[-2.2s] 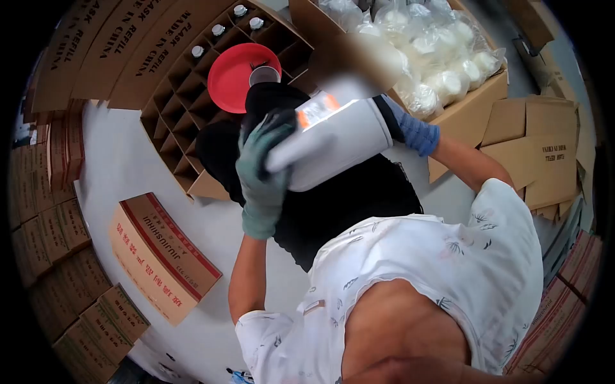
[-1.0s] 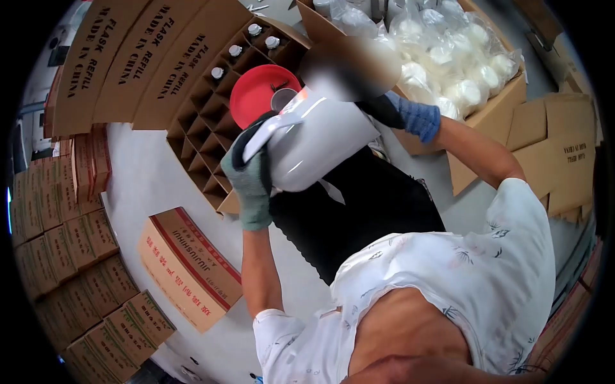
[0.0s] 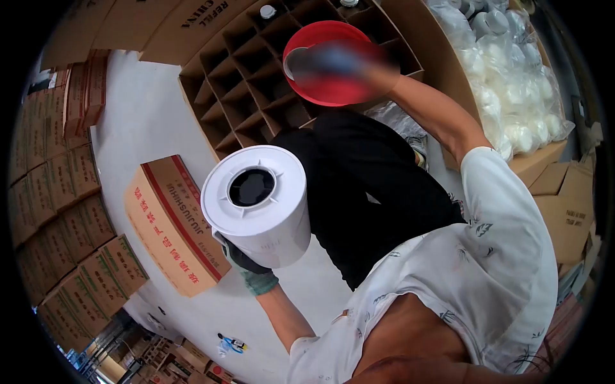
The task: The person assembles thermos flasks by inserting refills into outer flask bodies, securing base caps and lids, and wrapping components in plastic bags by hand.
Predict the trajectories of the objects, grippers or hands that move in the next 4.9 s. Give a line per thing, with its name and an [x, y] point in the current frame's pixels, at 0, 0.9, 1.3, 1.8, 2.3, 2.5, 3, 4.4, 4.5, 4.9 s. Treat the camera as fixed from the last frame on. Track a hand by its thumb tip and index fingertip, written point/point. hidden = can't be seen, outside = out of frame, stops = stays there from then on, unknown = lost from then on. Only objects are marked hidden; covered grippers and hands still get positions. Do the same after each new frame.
white thermos flask with handle: [261, 211] [231, 118] [247, 136] [240, 192] [294, 180] [310, 186] [337, 193] [400, 232] stops
white cup lid: [299, 63] [322, 125] [360, 185] hidden hidden hidden hidden [382, 176] stops
two-pronged metal key: hidden hidden hidden hidden hidden [375, 178] hidden [343, 75] stops
clear plastic bag: hidden hidden hidden hidden hidden hidden hidden outside [474, 8] outside
left hand: [222, 235]/[226, 217] [264, 173]/[262, 129] [289, 185]/[262, 170] [211, 228]/[211, 210] [239, 189]/[246, 177] [258, 180]/[264, 169] [268, 201]/[265, 183] [290, 132]/[273, 101] [328, 85]/[318, 45] [390, 46]/[359, 13]
right hand: [311, 61]/[320, 63] [363, 154]/[339, 158] [367, 179]/[322, 194] [338, 65]/[344, 50] [377, 119]/[353, 90] [400, 191]/[379, 198] [409, 159]/[392, 146] [514, 12]/[507, 2] outside unknown

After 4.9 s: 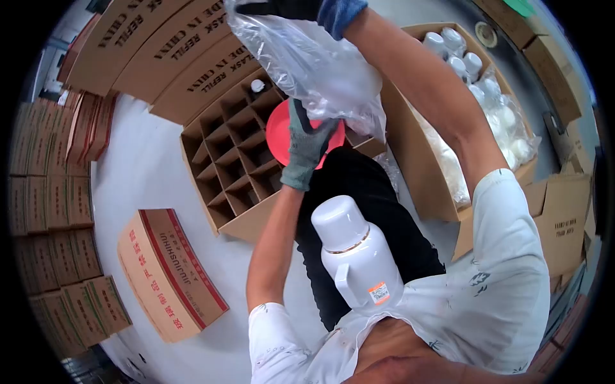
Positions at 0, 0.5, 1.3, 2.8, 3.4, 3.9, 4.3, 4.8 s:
clear plastic bag: [312, 67] [319, 139] [377, 251] [433, 76] [433, 76] hidden hidden hidden
white thermos flask with handle: hidden hidden hidden [441, 55] [454, 60] [416, 102] [363, 288] [243, 209]
white cup lid: hidden hidden hidden [437, 43] [461, 46] [416, 35] [364, 236] [309, 133]
white base cap with black center: hidden hidden hidden hidden hidden [423, 173] [369, 185] [315, 196]
left hand: [335, 117]/[313, 94] [274, 144]/[285, 136] [351, 329]/[359, 320] [383, 162]/[383, 140] [373, 163]/[369, 142] [435, 148]/[415, 101] [338, 238]/[341, 223] [266, 249]/[243, 242]
right hand: outside [343, 134]/[335, 96] [415, 282]/[402, 276] [450, 54]/[449, 59] [454, 63]/[451, 64] [515, 160]/[532, 116] [398, 274]/[368, 238] [316, 132]/[308, 115]

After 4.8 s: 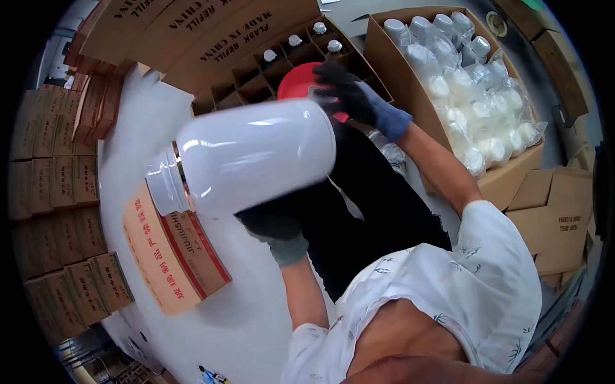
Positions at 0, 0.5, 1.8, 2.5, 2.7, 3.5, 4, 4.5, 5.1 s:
white thermos flask with handle: [252, 158] [355, 228] [349, 235] [326, 223] [328, 215] [338, 202] [338, 202] [338, 202] [345, 244]
white cup lid: [319, 96] [344, 99] stops
white base cap with black center: [325, 137] [345, 190] [336, 176] [312, 162] [310, 151] [282, 71] [306, 93] [318, 96] [318, 96]
silver glass flask refill: [334, 49] [334, 49] [334, 49] [334, 49] [334, 49] [334, 49] [328, 42] [305, 46] [319, 93]
left hand: [273, 189]/[250, 181] [301, 186]/[314, 169] [314, 171]/[326, 143] [305, 145]/[302, 129] [294, 133]/[285, 117] [282, 77]/[276, 73] [298, 89]/[295, 94] [279, 76]/[272, 63] [298, 242]/[296, 224]
right hand: [327, 82]/[319, 70] [372, 214]/[354, 195] [366, 194]/[352, 153] [334, 146]/[312, 118] [322, 116]/[311, 104] [316, 60]/[322, 69] [328, 42]/[325, 32] [340, 50]/[340, 26] [410, 272]/[401, 208]

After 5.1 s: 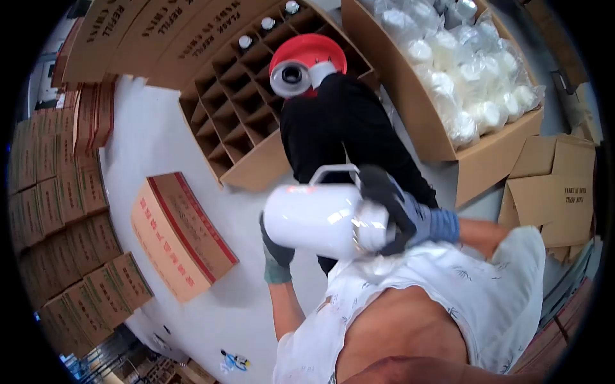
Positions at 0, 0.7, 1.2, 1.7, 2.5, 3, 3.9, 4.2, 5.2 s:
white thermos flask with handle: [322, 221] [291, 177] [278, 166] [332, 184] [344, 178] [354, 186] [375, 212] [377, 180] [390, 142]
white base cap with black center: [290, 78] [290, 78] [290, 78] [286, 76] [291, 84] [324, 159] [419, 194] [419, 161] [430, 129]
silver glass flask refill: [271, 79] [293, 149] [338, 157] [317, 160] [332, 163] hidden hidden hidden hidden
left hand: [279, 222]/[278, 204] [303, 202]/[283, 189] [234, 177]/[223, 165] [323, 168]/[317, 160] [303, 113]/[294, 78] [313, 183]/[317, 149] [338, 191]/[345, 183] [348, 202]/[355, 177] [344, 146]/[348, 126]
right hand: [382, 250]/[365, 185] [282, 181]/[261, 109] [336, 198]/[321, 125] [301, 78]/[295, 67] [297, 92]/[279, 82] [317, 144]/[300, 134] [405, 193]/[393, 159] [409, 152]/[393, 132] [410, 117]/[391, 95]

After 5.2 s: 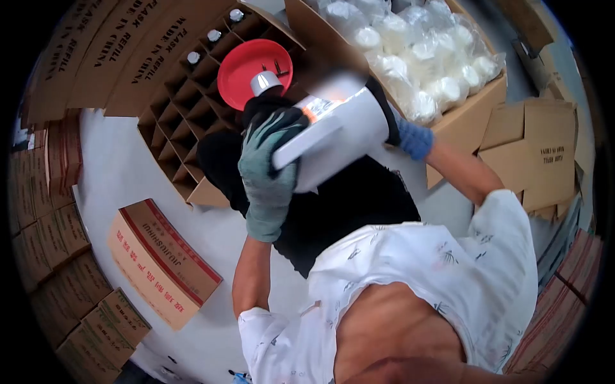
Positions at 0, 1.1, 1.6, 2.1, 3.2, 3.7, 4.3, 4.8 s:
two-pronged metal key: [275, 70] [235, 35] [297, 182] hidden hidden hidden [266, 70] [266, 70]
white thermos flask with handle: [332, 134] [209, 174] [252, 201] [205, 161] [161, 138] [207, 172] [304, 198] [304, 198]
white cup lid: [265, 84] [265, 84] [265, 84] [265, 84] [229, 98] [273, 91] [252, 154] [252, 154]
white base cap with black center: [378, 113] [200, 135] [265, 177] [208, 108] [121, 168] [165, 234] hidden hidden
clear plastic bag: hidden hidden hidden hidden hidden hidden [327, 111] [272, 35]
left hand: [286, 148]/[288, 125] [177, 198]/[181, 185] [204, 189]/[210, 173] [180, 195]/[169, 179] [222, 164]/[201, 151] [199, 179]/[170, 168] [191, 215]/[188, 195] [261, 85]/[235, 43]
right hand: [354, 104]/[333, 85] [235, 50]/[226, 47] [280, 170]/[254, 164] [244, 59]/[241, 63] [241, 130]/[244, 63] [242, 129]/[221, 116] [332, 113]/[339, 98] outside

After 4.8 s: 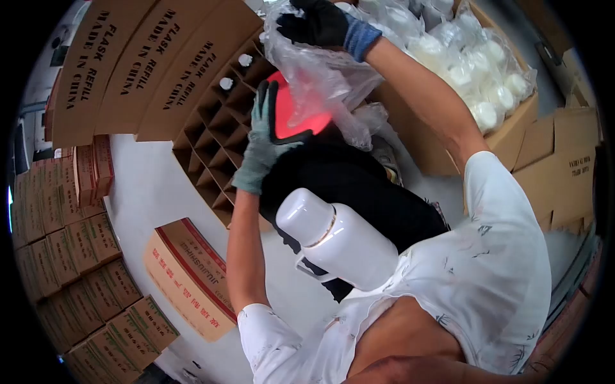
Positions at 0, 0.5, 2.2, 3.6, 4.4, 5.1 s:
white thermos flask with handle: [354, 248] [354, 248] [360, 253] outside hidden hidden
white cup lid: [305, 216] [305, 216] [323, 214] hidden hidden hidden
clear plastic bag: [312, 72] [296, 63] [347, 237] outside hidden hidden
clear plastic bag: hidden hidden [309, 81] [270, 95] stops
left hand: [307, 132]/[275, 86] [253, 82]/[263, 79] [343, 275]/[335, 264] [385, 141]/[380, 107] [378, 127]/[378, 115] [426, 82]/[387, 21]
right hand: [297, 1]/[286, 9] [287, 89]/[278, 56] [331, 77]/[329, 73] [458, 13]/[464, 8] [434, 7]/[434, 16] [464, 55]/[429, 25]

